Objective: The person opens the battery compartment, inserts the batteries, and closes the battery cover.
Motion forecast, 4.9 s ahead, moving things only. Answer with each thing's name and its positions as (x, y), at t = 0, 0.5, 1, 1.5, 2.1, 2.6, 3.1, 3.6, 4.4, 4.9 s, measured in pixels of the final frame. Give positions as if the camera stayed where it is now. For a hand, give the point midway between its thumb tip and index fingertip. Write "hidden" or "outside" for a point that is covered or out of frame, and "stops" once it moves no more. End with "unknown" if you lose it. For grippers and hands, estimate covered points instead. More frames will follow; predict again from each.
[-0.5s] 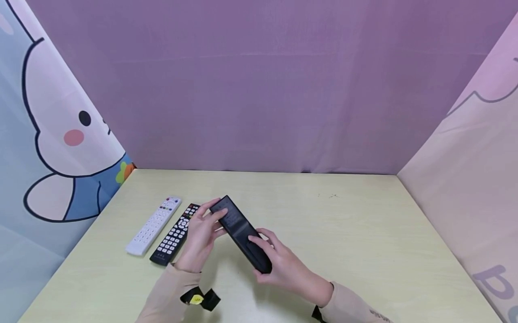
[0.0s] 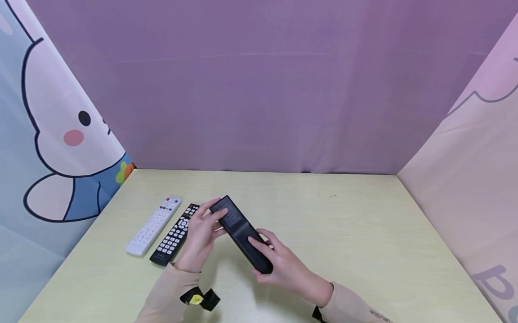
black remote control: (241, 234) (240, 233) (239, 232) (238, 231) (239, 231) (240, 230) (240, 231) (240, 233) (227, 237) (213, 237)
left hand: (220, 206) (216, 206) (212, 205) (213, 203) (215, 203) (214, 205) (215, 207) (216, 207) (213, 207) (208, 207)
right hand: (250, 256) (252, 257) (256, 255) (255, 256) (257, 255) (258, 254) (257, 254) (258, 256) (288, 252) (305, 245)

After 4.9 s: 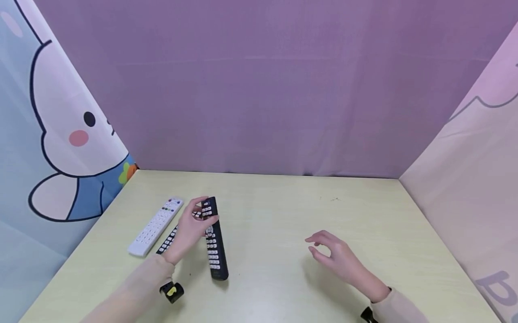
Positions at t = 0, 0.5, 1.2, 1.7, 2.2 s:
left hand: (210, 207) (212, 209) (221, 214) (223, 218) (222, 219)
right hand: (308, 246) (320, 242) (325, 241) stops

